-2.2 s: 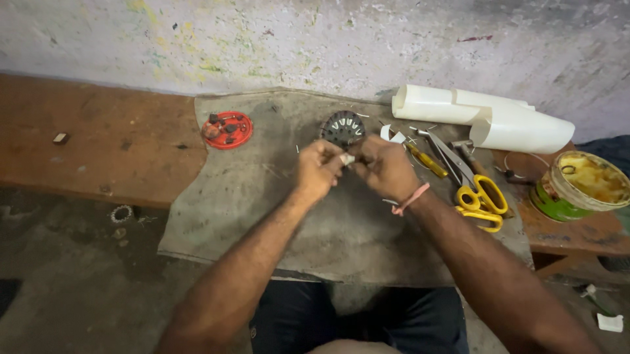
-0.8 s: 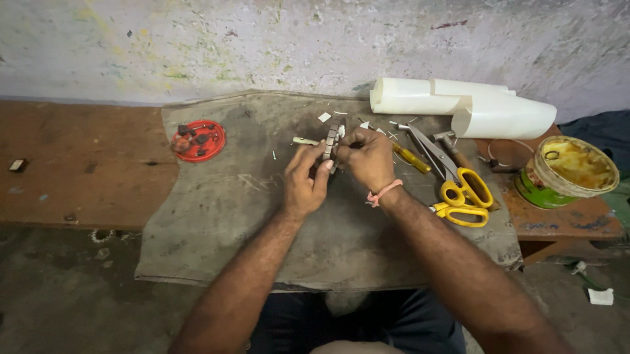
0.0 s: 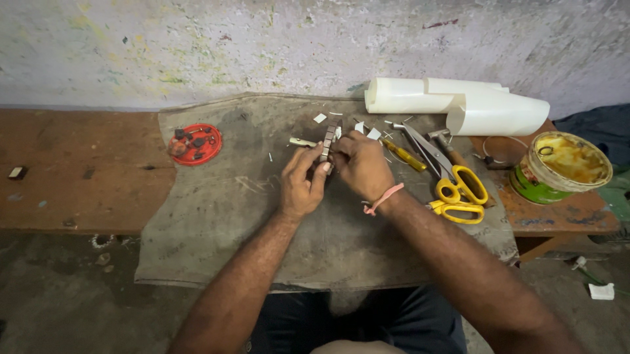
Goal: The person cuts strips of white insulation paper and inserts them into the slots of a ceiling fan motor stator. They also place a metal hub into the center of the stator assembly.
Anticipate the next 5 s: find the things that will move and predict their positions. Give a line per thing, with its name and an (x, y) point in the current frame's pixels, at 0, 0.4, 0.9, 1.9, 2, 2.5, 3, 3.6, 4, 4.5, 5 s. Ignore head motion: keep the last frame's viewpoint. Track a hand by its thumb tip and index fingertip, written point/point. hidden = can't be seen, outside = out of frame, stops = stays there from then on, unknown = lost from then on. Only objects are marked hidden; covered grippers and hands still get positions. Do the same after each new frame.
round slotted fan stator with shaft: (330, 145) (330, 145) (331, 144) (334, 146) (333, 146) (338, 148) (343, 158) (343, 156) (337, 152) (320, 150) (312, 148)
left hand: (326, 163)/(322, 144) (326, 163)/(322, 144) (326, 163)/(322, 144) (328, 165)/(325, 145) (328, 165)/(325, 145) (332, 166)/(329, 146) (343, 176)/(332, 147) (339, 172)/(337, 148) (334, 167)/(330, 142) (311, 151)/(311, 135) (297, 142)/(299, 131)
right hand: (335, 155)/(332, 147) (335, 155)/(339, 151) (337, 159)/(345, 151) (338, 155)/(340, 151) (338, 155)/(341, 152) (344, 155)/(344, 144) (353, 163)/(345, 137) (349, 160)/(342, 134) (350, 154)/(337, 129) (328, 140)/(314, 116) (323, 137)/(300, 111)

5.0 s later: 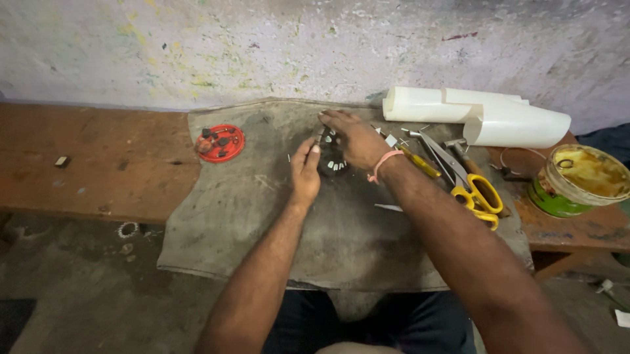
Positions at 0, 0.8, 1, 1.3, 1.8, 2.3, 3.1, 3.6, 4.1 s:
round slotted fan stator with shaft: (330, 152) (317, 146) (324, 145) (337, 147) stops
curled white insulation paper strip: (390, 141) (390, 141) (390, 141) (390, 141) (390, 141) (407, 135) (393, 150) stops
left hand: (316, 146)/(318, 135) (320, 139)/(314, 142) (321, 136)/(313, 139) (320, 131)/(309, 125) (373, 173)/(381, 160) (394, 159)/(395, 149) (389, 157)/(388, 150) (390, 161)/(388, 156) (393, 160)/(387, 150)
right hand: (341, 142)/(321, 116) (330, 146)/(311, 117) (335, 150)/(324, 110) (413, 177)/(415, 160) (414, 200)/(421, 200) (417, 199)/(420, 196) (426, 195)/(429, 193) (437, 157)/(437, 149) (433, 163)/(433, 158)

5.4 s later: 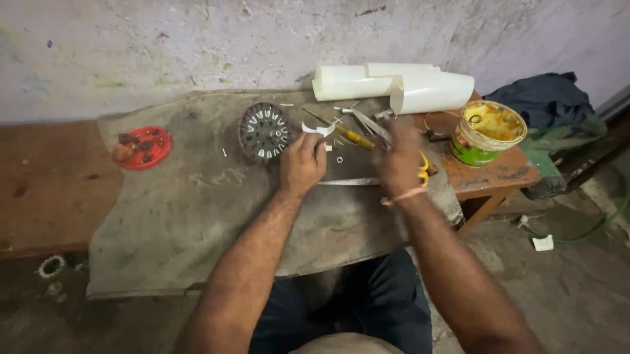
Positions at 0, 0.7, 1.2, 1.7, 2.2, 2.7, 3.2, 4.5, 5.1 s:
small folded white insulation piece: (328, 148) (323, 149) (309, 148) (315, 154) (304, 154) (294, 146) (284, 140) stops
left hand: (321, 143)/(319, 136) (320, 150)/(316, 150) (307, 146)/(314, 146) (313, 153)/(308, 152) (300, 153)/(291, 157) (240, 127)/(239, 128) (269, 138)/(263, 126) (273, 141)/(264, 128) (275, 140)/(267, 127)
right hand: (377, 139)/(383, 124) (329, 146)/(327, 143) (320, 159)/(321, 155) (321, 156)/(317, 147) (303, 159)/(313, 156) (278, 141)/(263, 131) (290, 140)/(296, 138) (306, 142)/(294, 135) (293, 146)/(288, 136)

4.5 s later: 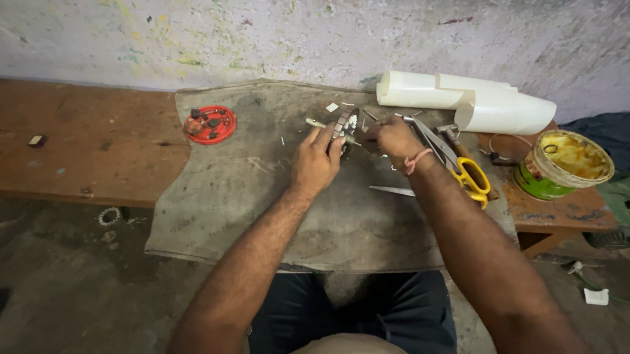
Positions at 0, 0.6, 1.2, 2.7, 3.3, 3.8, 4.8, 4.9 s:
round slotted fan stator with shaft: (343, 129) (344, 130) (342, 136) (327, 113) (329, 111) (329, 114) (331, 117) (334, 121)
left hand: (341, 138)/(335, 124) (344, 138)/(338, 123) (330, 123)/(329, 134) (320, 83)/(336, 82) (312, 83)/(333, 83) (314, 84)/(333, 82) stops
right hand: (370, 145)/(359, 136) (357, 146)/(355, 135) (366, 157)/(367, 140) (343, 122)/(340, 130) (345, 126)/(349, 125) (344, 121)/(343, 136) stops

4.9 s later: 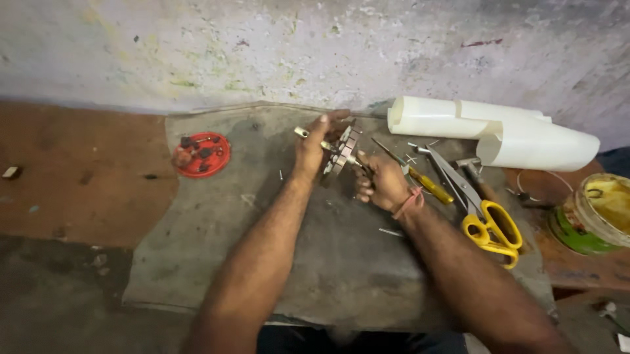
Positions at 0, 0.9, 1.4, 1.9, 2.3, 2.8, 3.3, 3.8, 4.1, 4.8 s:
round slotted fan stator with shaft: (342, 151) (334, 139) (337, 141) (339, 147) (339, 148) (345, 167) (338, 169) (345, 163) (355, 150) (339, 145)
left hand: (321, 113)/(342, 109) (307, 108)/(339, 110) (308, 107)/(340, 110) (317, 109)/(343, 109) (316, 110)/(344, 112) (355, 130)/(348, 118) (363, 166)/(338, 115) (360, 147)/(339, 103) (340, 120)/(329, 108) (351, 149)/(326, 98)
right hand: (353, 153)/(354, 161) (350, 158)/(359, 155) (352, 154)/(359, 152) (357, 151)/(359, 161) (357, 144)/(360, 165) (394, 122)/(390, 133) (377, 136)/(371, 130) (372, 135)/(370, 141) (401, 121)/(390, 128) (418, 125)/(410, 120)

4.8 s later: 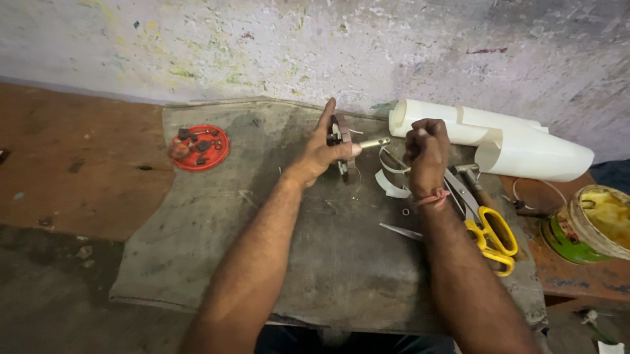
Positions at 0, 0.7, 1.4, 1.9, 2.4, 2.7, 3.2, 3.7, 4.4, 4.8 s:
round slotted fan stator with shaft: (343, 149) (346, 155) (346, 156) (346, 155) (347, 154) (351, 149) (351, 150) (355, 150) (353, 153) (364, 162)
left hand: (356, 154)/(330, 101) (357, 171)/(347, 108) (357, 170)/(348, 109) (355, 168)/(347, 109) (355, 170)/(348, 110) (352, 135)/(332, 92) (406, 340)/(422, 316) (367, 172)/(365, 126) (360, 172)/(360, 113) (356, 184)/(379, 118)
right hand: (424, 132)/(416, 127) (363, 159)/(378, 143) (363, 167)/(376, 162) (363, 164)/(360, 149) (364, 167)/(361, 148) (358, 164)/(363, 151) (360, 161)/(365, 152) (358, 168)/(365, 160) (365, 166)/(366, 147) (375, 169)/(374, 167)

